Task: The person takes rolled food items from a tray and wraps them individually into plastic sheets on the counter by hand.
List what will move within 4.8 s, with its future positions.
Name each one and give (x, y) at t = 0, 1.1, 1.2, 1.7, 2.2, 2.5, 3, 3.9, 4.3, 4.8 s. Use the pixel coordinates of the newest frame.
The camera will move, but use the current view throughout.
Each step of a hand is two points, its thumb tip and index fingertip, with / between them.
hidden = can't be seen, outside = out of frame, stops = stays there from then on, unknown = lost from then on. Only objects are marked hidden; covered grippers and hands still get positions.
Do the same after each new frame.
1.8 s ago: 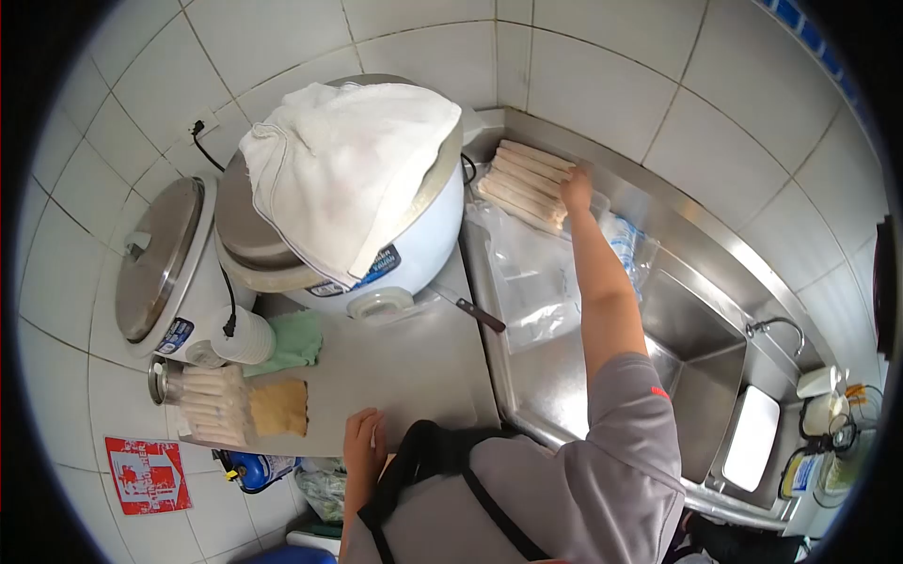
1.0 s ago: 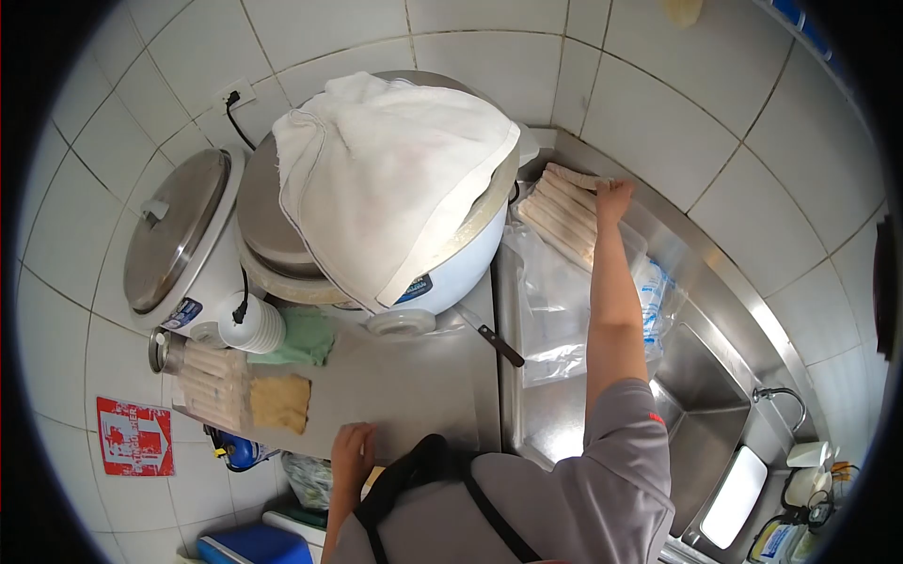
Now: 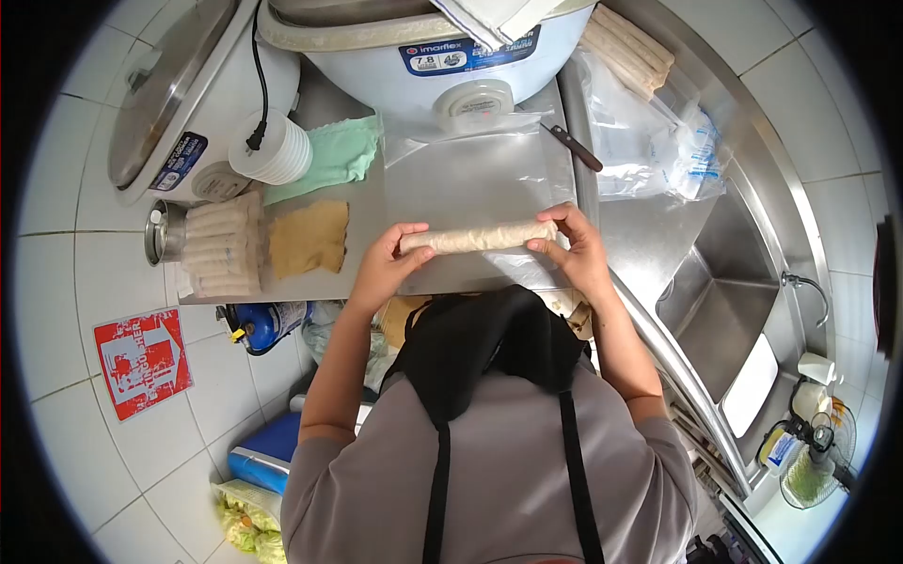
pale food roll: (478, 238) (478, 239) (481, 237) (476, 236) (477, 239) (481, 231) (487, 231) (496, 220) stops
pale food roll: hidden hidden hidden hidden hidden hidden hidden (632, 30) (629, 27) (626, 10)
clear plastic sheet: (477, 190) (479, 186) (482, 181) (480, 182) (479, 181) (481, 176) (466, 175) (473, 180) stops
left hand: (429, 249)/(427, 228) (469, 238)/(466, 232) (468, 230)/(466, 226) (438, 249)/(446, 228) (425, 239)/(427, 225) (438, 238)/(432, 223) (437, 243)/(431, 221) (453, 246)/(461, 223) stops
right hand: (530, 242)/(538, 215) (496, 272)/(496, 257) (490, 271)/(481, 241) (513, 244)/(508, 217) (525, 244)/(525, 220) (529, 227)/(533, 218) (521, 212)/(525, 207) (661, 54)/(668, 41) (647, 56)/(658, 45) (649, 18)/(653, 10)

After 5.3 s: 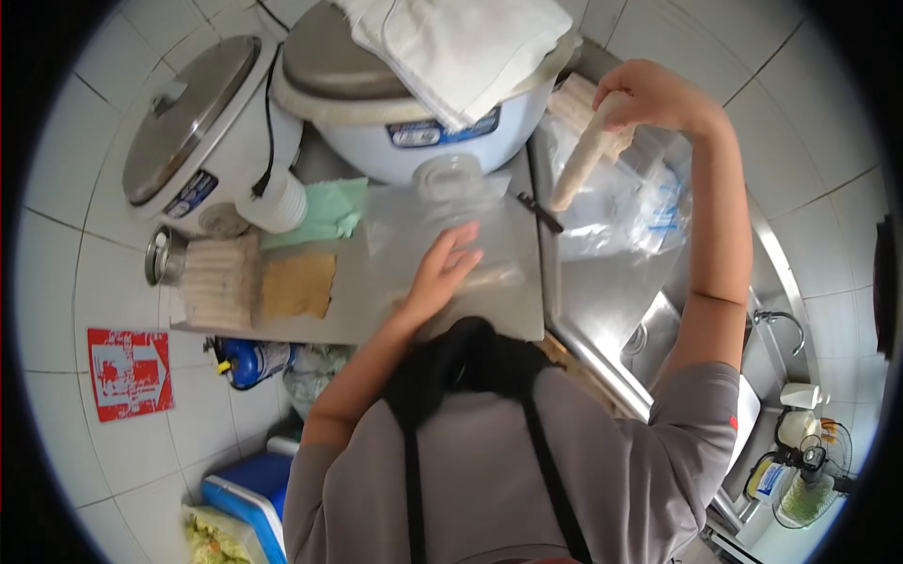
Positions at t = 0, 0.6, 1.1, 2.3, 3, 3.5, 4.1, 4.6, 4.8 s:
pale food roll: (468, 279) (468, 279) (444, 299) (465, 294) (445, 294) stops
pale food roll: (587, 152) (438, 268) (445, 281) (460, 279) (443, 281) stops
pale food roll: hidden hidden hidden hidden (594, 100) (586, 101) (603, 110) (445, 250) (441, 262)
clear plastic sheet: (437, 237) (437, 237) (443, 243) (460, 255) (446, 258) stops
left hand: (477, 254)/(475, 229) (407, 284)/(409, 266) (434, 316)/(432, 280) (452, 265)/(443, 222) (383, 257)/(373, 238) (362, 271)/(359, 255) (343, 280)/(345, 264) (393, 228)/(412, 231) (409, 265)/(410, 254)
right hand: (615, 125)/(601, 108) (486, 272)/(473, 254) (465, 311)/(456, 277) (483, 268)/(485, 266) (605, 111)/(606, 99) (588, 103)/(590, 96) (599, 112)/(602, 107) (453, 259)/(452, 244) (441, 265)/(436, 254)

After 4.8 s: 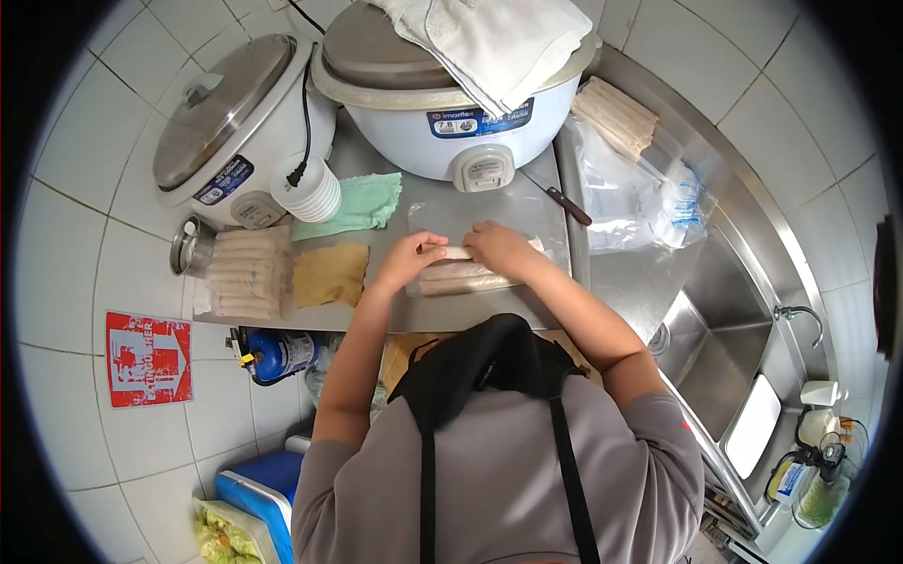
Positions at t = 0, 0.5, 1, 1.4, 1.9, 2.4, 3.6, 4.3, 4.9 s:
pale food roll: (470, 269) (489, 268) (480, 269) (482, 275) (479, 279) (467, 264) hidden hidden hidden
pale food roll: (476, 251) (488, 252) (482, 254) (480, 266) (480, 271) (468, 256) hidden hidden hidden
clear plastic sheet: (480, 244) (478, 241) (484, 263) (483, 273) (485, 279) (473, 263) (236, 244) (247, 244) (247, 244)
left hand: (444, 253)/(444, 243) (480, 280)/(476, 245) (465, 253)/(469, 229) (469, 285)/(475, 281) (461, 272)/(464, 269) (458, 252)/(461, 248) (270, 378)/(270, 373) (292, 325)/(294, 321) (400, 270)/(408, 264)
right hand: (476, 254)/(471, 243) (519, 209)/(517, 205) (537, 265)/(532, 244) (498, 297)/(474, 249) (485, 281)/(488, 275) (475, 281)/(473, 235) (232, 260)/(227, 235) (333, 290)/(331, 286) (620, 192)/(618, 189)

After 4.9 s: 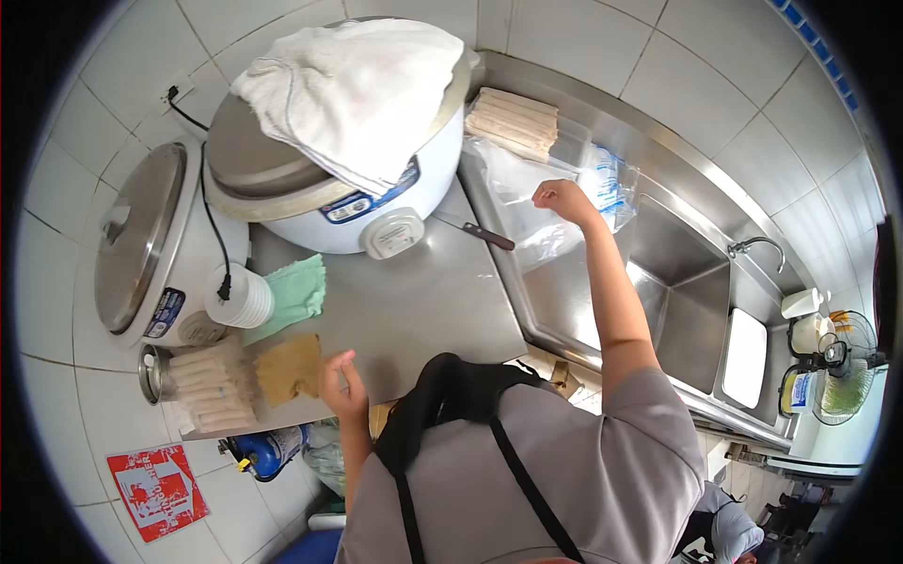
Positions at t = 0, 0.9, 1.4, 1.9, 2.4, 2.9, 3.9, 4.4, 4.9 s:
clear plastic sheet with blue print: hidden (543, 217) (531, 210) (520, 181) (533, 193) (629, 195) (530, 282) (476, 298) (391, 309)
pile of clear plastic sheets: (529, 209) (529, 209) (529, 209) (527, 204) (537, 211) (549, 202) (527, 198) stops
left hand: (344, 361)/(349, 353) (208, 435)/(206, 421) (203, 513)/(199, 510) (203, 527)/(192, 533) (435, 254)/(436, 219) (507, 181)/(515, 166) (506, 261)/(497, 256) (429, 266)/(429, 263) (298, 251)/(287, 245)
right hand: (535, 206)/(532, 202) (530, 211)/(532, 210) (521, 217)/(526, 213) (551, 180)/(545, 179) (546, 177)/(544, 174) (700, 198)/(699, 196) (497, 304)/(489, 293) (485, 325)/(488, 306) (403, 329)/(415, 282)

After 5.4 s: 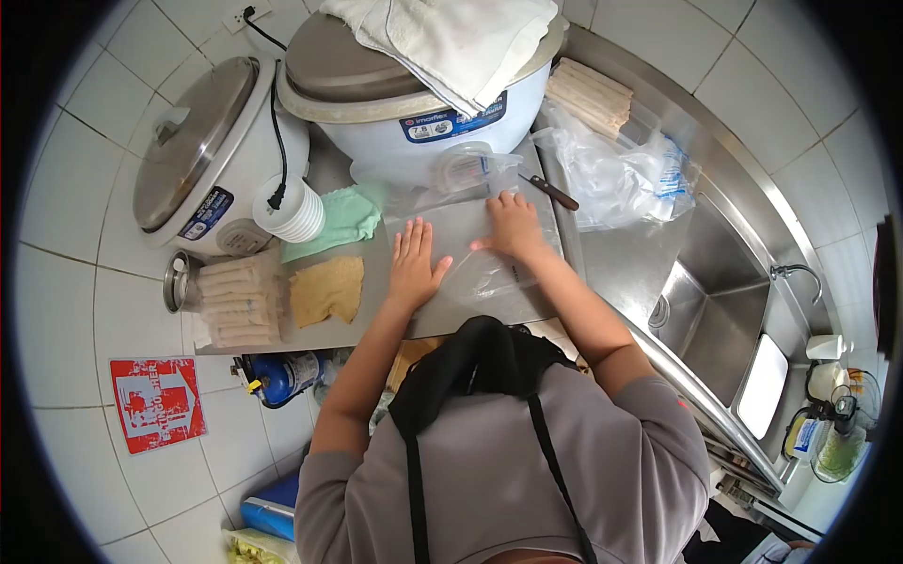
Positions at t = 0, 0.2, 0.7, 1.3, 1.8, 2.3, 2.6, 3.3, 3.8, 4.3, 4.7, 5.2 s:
pale food roll: hidden hidden (597, 75) (593, 74) (591, 75) (591, 71) (593, 50) (492, 241) (470, 272) (467, 265) (477, 259) (469, 257)
left hand: (448, 259)/(426, 224) (447, 259)/(424, 221) (460, 202)/(460, 191) (453, 202)/(450, 182) (463, 207)/(460, 192) (432, 206)/(434, 196) (432, 188)/(434, 177) (448, 274)/(458, 260) (433, 290)/(432, 281) (474, 308)/(469, 295) (459, 265)/(455, 262) (453, 275)/(451, 256)
right hand: (476, 247)/(494, 204) (502, 219)/(519, 198) (622, 112)/(623, 107) (625, 87)/(635, 89) (620, 78)/(637, 86) (608, 74)/(615, 71) (602, 35)/(603, 27) (533, 227)/(530, 203) (515, 275)/(510, 255) (500, 295)/(501, 289) (487, 297)/(484, 288) (491, 262)/(478, 245)

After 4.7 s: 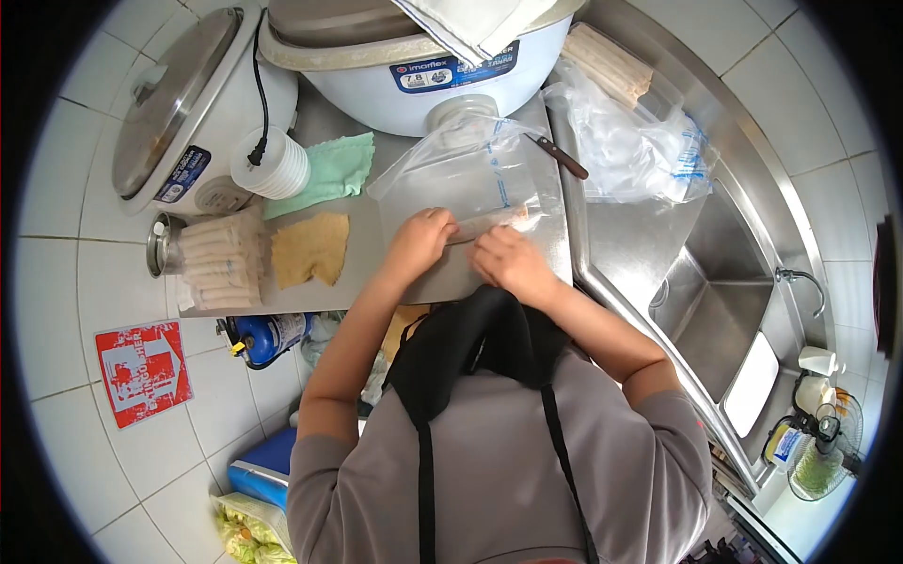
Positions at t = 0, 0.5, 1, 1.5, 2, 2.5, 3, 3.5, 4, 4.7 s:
clear plastic sheet with blue print: (460, 183) (458, 182) (464, 182) (468, 195) (449, 200) (456, 206) (459, 211) (454, 196) (446, 214) (450, 209)
pale food roll: (473, 226) (464, 221) (463, 230) (464, 237) (456, 247) (473, 250) (473, 250) (477, 247) (448, 253) (475, 248)
pale food roll: hidden hidden hidden hidden hidden hidden (628, 46) (617, 44) (615, 54) (608, 35)
left hand: (452, 229)/(448, 225) (444, 240)/(443, 219) (446, 249)/(442, 226) (430, 240)/(440, 228) (452, 199)/(439, 171) (465, 198)/(441, 165) (417, 206)/(394, 185) (428, 228)/(425, 208) (407, 254)/(407, 241) (404, 249)/(408, 235)
right hand: (480, 268)/(478, 258) (488, 228)/(475, 209) (489, 231)/(480, 216) (491, 226)/(489, 219) (471, 249)/(465, 229) (483, 223)/(479, 200) (558, 124)/(558, 117) (644, 72)/(643, 57) (622, 64)/(630, 59) (626, 38)/(632, 37)

